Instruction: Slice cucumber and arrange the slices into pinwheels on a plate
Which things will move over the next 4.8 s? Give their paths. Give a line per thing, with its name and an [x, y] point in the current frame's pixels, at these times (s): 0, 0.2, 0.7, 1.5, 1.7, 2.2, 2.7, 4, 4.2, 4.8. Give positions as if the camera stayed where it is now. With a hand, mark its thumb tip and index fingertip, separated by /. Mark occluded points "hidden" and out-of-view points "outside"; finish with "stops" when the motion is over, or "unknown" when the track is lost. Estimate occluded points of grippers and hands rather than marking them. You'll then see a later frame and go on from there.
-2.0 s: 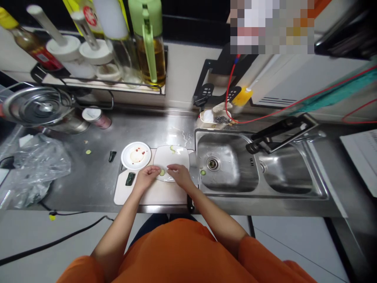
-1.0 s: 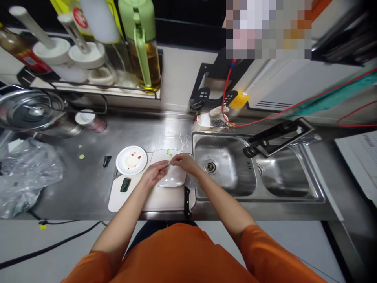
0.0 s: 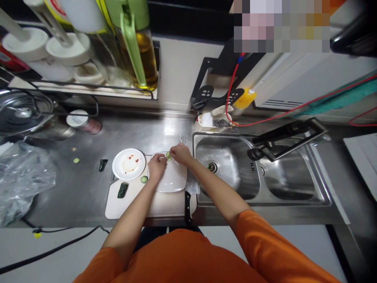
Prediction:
thin cucumber slice: hidden hidden hidden hidden hidden hidden hidden [170, 181] [174, 181] [180, 170]
left hand: [166, 158]/[165, 156] [165, 158]/[165, 156] [165, 158]/[165, 156] [165, 158]/[167, 159] [166, 158]/[167, 159] [142, 174]/[142, 171] [143, 181]/[142, 177] [168, 175]/[171, 182] [173, 179]/[175, 180] [179, 173]/[178, 172]
right hand: [172, 153]/[171, 155] [172, 153]/[171, 155] [172, 152]/[171, 154] [172, 153]/[170, 153] [175, 153]/[172, 153] [179, 173]/[176, 172] [173, 188]/[172, 189] [172, 179]/[171, 180] [176, 179]/[175, 180] [185, 169]/[183, 169]

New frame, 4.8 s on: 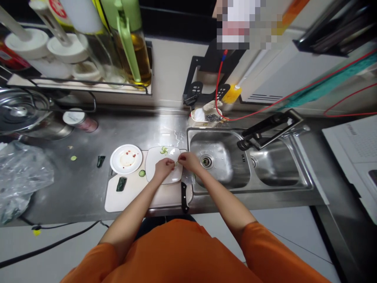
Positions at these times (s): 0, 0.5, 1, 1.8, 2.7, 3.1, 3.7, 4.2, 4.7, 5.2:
thin cucumber slice: hidden hidden hidden hidden hidden hidden [142, 173] [167, 175] [176, 175] [177, 166]
left hand: [175, 164]/[174, 164] [173, 164]/[175, 163] [174, 165]/[176, 164] [175, 165]/[177, 164] [161, 165]/[163, 163] [138, 177]/[136, 173] [141, 175]/[139, 176] [166, 175]/[165, 173] [174, 170]/[173, 173] [176, 167]/[174, 164]
right hand: [180, 161]/[179, 161] [180, 159]/[179, 161] [181, 160]/[181, 162] [182, 170]/[180, 162] [181, 171]/[180, 164] [176, 176]/[175, 170] [175, 180]/[174, 176] [170, 173]/[168, 172] [176, 175]/[176, 176] [180, 168]/[180, 171]

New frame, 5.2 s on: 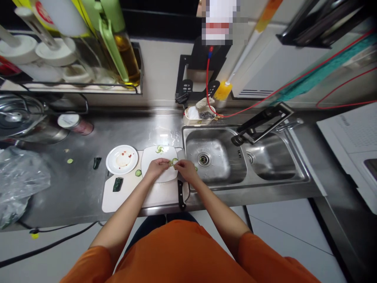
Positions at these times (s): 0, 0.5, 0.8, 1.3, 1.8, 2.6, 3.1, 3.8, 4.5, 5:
left hand: [171, 165]/[170, 162] [170, 159]/[171, 158] [170, 159]/[171, 158] [169, 159]/[171, 158] [170, 159]/[171, 158] [170, 159]/[171, 158] [170, 158]/[171, 158] [170, 157]/[171, 158] [137, 174]/[135, 171] [137, 173]/[137, 173]
right hand: [176, 166]/[175, 168] [177, 162]/[176, 163] [177, 162]/[176, 163] [177, 162]/[177, 164] [178, 162]/[177, 164] [177, 160]/[178, 161] [175, 163]/[175, 163] [179, 164]/[177, 164] [170, 179]/[169, 180] [167, 182]/[167, 183]

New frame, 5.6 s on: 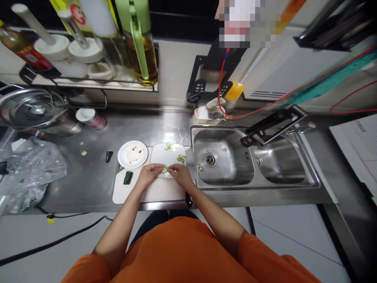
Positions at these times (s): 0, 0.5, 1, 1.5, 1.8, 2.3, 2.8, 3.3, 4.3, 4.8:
left hand: [164, 168]/[163, 167] [167, 164]/[166, 170] [168, 167]/[166, 164] [167, 171]/[168, 171] [166, 170]/[168, 171] [166, 170]/[168, 171] [166, 171]/[168, 172] [163, 167]/[165, 168] [147, 169]/[146, 167] [148, 168]/[146, 168]
right hand: [169, 168]/[168, 170] [170, 168]/[170, 170] [172, 169]/[170, 172] [173, 173]/[173, 175] [172, 172]/[174, 173] [172, 180]/[169, 177] [172, 180]/[169, 177] [172, 179]/[170, 177] [173, 179]/[170, 178] [172, 175]/[169, 174]

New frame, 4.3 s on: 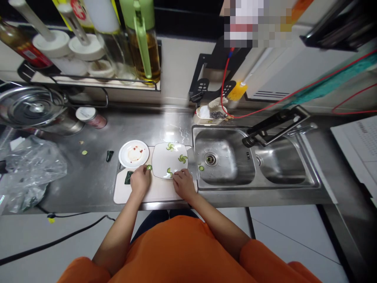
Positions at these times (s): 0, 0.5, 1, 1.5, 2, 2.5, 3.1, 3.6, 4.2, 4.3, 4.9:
thin cucumber slice: [149, 167] [149, 168] [168, 169] [168, 169] [168, 171] stops
left hand: [148, 169]/[147, 167] [150, 168]/[148, 168] [167, 167]/[165, 166] [167, 167]/[168, 167] [167, 172]/[165, 169] [165, 174]/[165, 171] [165, 174]/[166, 170] [165, 174]/[167, 175] [165, 174]/[167, 176] [165, 174]/[167, 175] [152, 171]/[151, 169]
right hand: [174, 179]/[172, 178] [174, 175]/[171, 175] [170, 166]/[168, 166] [170, 166]/[169, 168] [172, 169]/[171, 169] [172, 167]/[171, 169] [172, 168]/[171, 169] [172, 168]/[171, 169] [173, 168]/[172, 169] [173, 168]/[172, 170] [178, 170]/[175, 171]

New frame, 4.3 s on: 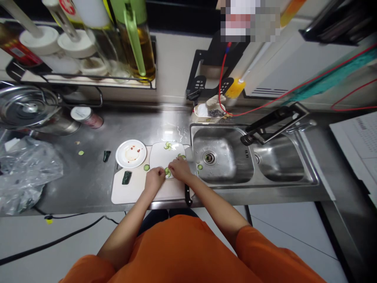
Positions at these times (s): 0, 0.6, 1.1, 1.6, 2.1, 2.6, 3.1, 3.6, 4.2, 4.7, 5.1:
thin cucumber slice: [147, 167] [147, 167] [147, 167] [146, 167] [146, 167] [157, 167] [159, 165] [155, 159] stops
left hand: [163, 173]/[165, 175] [149, 171]/[149, 168] [145, 169]/[144, 167] [145, 169]/[145, 166] [146, 170]/[144, 169] [155, 164]/[155, 165] [157, 164]/[156, 163] [152, 160]/[152, 159] stops
right hand: [171, 167]/[170, 169] [175, 169]/[173, 170] [177, 174]/[175, 175] [175, 174]/[173, 175] [172, 173]/[170, 174] [160, 164]/[159, 166] [161, 163]/[160, 165] [161, 157]/[159, 159] stops

